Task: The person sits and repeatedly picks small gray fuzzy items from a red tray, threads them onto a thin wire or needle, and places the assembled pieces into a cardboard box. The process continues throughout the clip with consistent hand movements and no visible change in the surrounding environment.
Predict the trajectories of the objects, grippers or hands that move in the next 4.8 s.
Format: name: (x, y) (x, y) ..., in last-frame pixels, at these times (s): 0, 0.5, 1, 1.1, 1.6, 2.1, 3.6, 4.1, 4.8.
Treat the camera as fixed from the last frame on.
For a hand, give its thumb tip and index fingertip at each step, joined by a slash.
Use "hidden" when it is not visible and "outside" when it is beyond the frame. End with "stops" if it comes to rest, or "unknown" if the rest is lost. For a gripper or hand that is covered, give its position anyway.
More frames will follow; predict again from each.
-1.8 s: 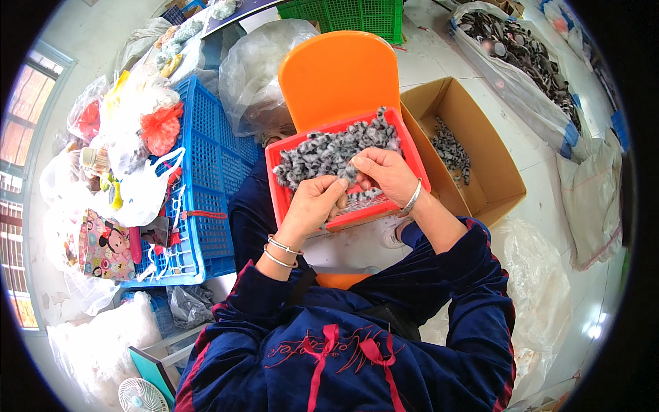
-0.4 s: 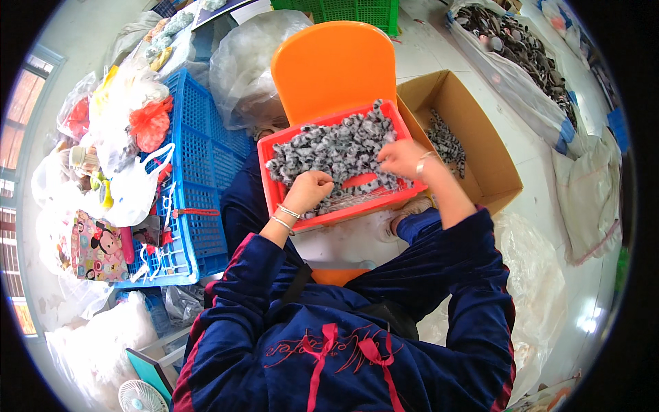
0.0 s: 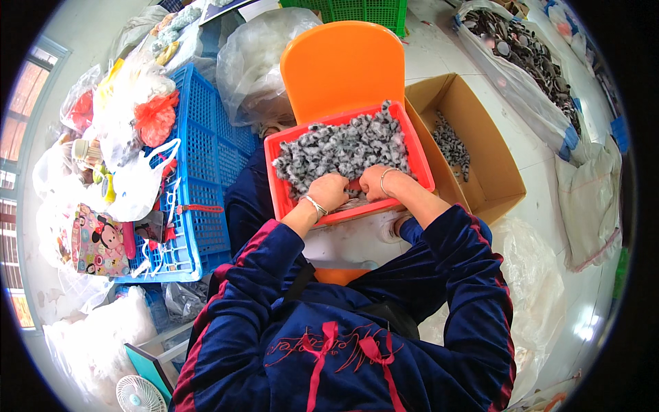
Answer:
gray fuzzy strip: hidden (338, 176) (323, 174) (320, 171) (329, 177) (325, 179) (320, 173) (314, 167) (317, 167)
thin metal wire: hidden hidden hidden hidden (363, 155) (356, 159) (342, 179) (338, 159) (348, 145)
left hand: (346, 195)/(343, 189) (338, 167)/(339, 178) (314, 158)/(323, 160) (320, 161)/(325, 161) (320, 160)/(329, 167) (330, 175)/(333, 170) (331, 168)/(334, 169) (323, 167)/(324, 158) (336, 171)/(339, 166)
right hand: (373, 197)/(370, 193) (350, 179)/(352, 180) (370, 193)/(368, 191) (369, 183)/(367, 183) (369, 139)/(370, 144) (373, 134)/(370, 137) (356, 180)/(355, 179) (361, 166)/(363, 168) (359, 160)/(366, 171)

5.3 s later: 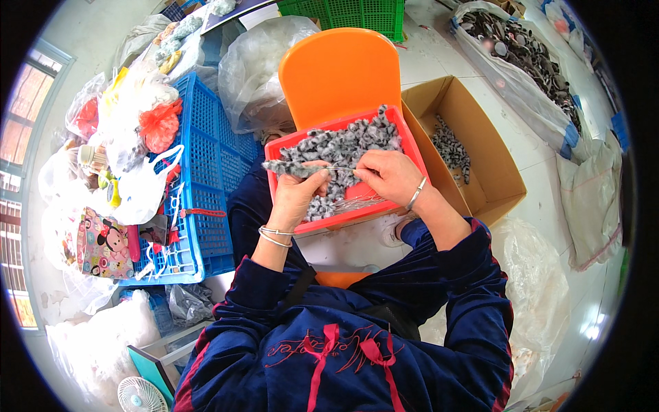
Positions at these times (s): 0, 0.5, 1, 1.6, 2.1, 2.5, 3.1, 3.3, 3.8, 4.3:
gray fuzzy strip: (292, 169) (295, 170) (297, 171) (296, 173) (284, 169) (305, 174) (305, 170) (323, 190) (311, 179) (325, 178)
left hand: (326, 172)/(327, 167) (327, 176)/(330, 171) (329, 176)/(331, 171) (330, 178)/(332, 173) (315, 167)/(319, 165) (339, 174)/(344, 172) (341, 170)/(344, 171) (348, 176)/(347, 173) (330, 163)/(346, 158) (340, 164)/(352, 157)
right hand: (359, 174)/(365, 173) (362, 177)/(368, 177) (366, 176)/(372, 176) (361, 181)/(367, 181) (370, 168)/(372, 171) (354, 176)/(355, 178) (355, 173)/(360, 175) (352, 172)/(360, 174) (354, 159)/(353, 172) (352, 159)/(357, 172)

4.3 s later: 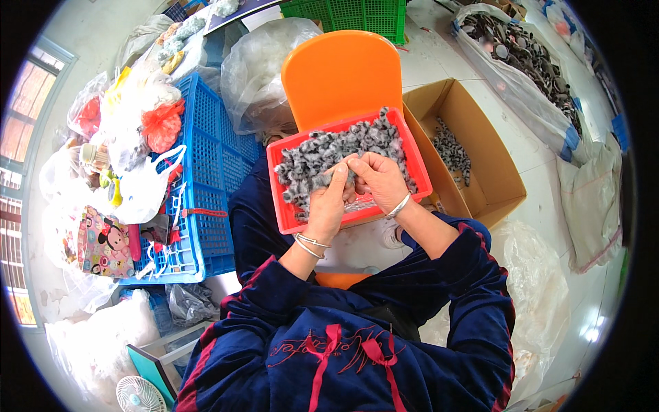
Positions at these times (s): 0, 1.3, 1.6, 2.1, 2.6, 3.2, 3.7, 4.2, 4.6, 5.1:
gray fuzzy strip: (326, 179) (451, 98) (427, 125) stops
gray fuzzy strip: hidden hidden (335, 191) (320, 186) (310, 176) (305, 174) (288, 170) (282, 170) (310, 171) (308, 168)
bunch of thin metal wires: hidden hidden hidden (351, 198) (349, 190) (346, 157) (348, 176) (352, 178) (354, 179) (357, 181)
left hand: (342, 165)/(354, 158) (329, 166)/(335, 159) (335, 196)/(330, 188) (325, 181)/(318, 189) (308, 171)/(315, 165) (312, 172)/(316, 166) (306, 159)/(313, 159) (301, 167)/(301, 159) (312, 165)/(325, 163) (327, 173)/(332, 166)
right hand: (353, 160)/(358, 173) (454, 106)/(455, 120) (371, 193)/(372, 188) (369, 199)/(367, 197) (366, 186)/(365, 185) (360, 164)/(361, 164) (357, 169)/(357, 171) stops

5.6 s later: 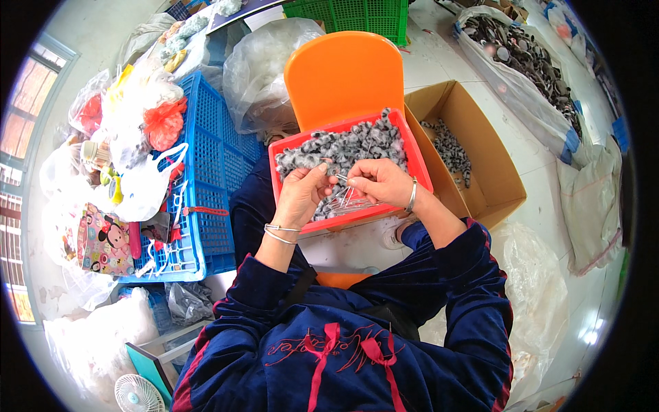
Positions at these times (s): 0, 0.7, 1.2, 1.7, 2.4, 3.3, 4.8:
gray fuzzy strip: (306, 165) (303, 171) (302, 173) (309, 176) (307, 169) (302, 166) (308, 180)
bunch of thin metal wires: (345, 187) (345, 187) (346, 186) (347, 192) (350, 187) (350, 185) (356, 179)
left hand: (321, 165)/(328, 163) (325, 164)/(328, 162) (329, 165)/(330, 161) (339, 176)/(340, 177) (341, 172)/(341, 174) (336, 167)/(338, 167) (346, 171)/(354, 171)
right hand: (351, 183)/(353, 187) (350, 178)/(352, 183) (352, 175)/(353, 180) (352, 183)/(353, 187) (361, 179)/(365, 184) (362, 175)/(364, 178) (360, 166)/(364, 182)

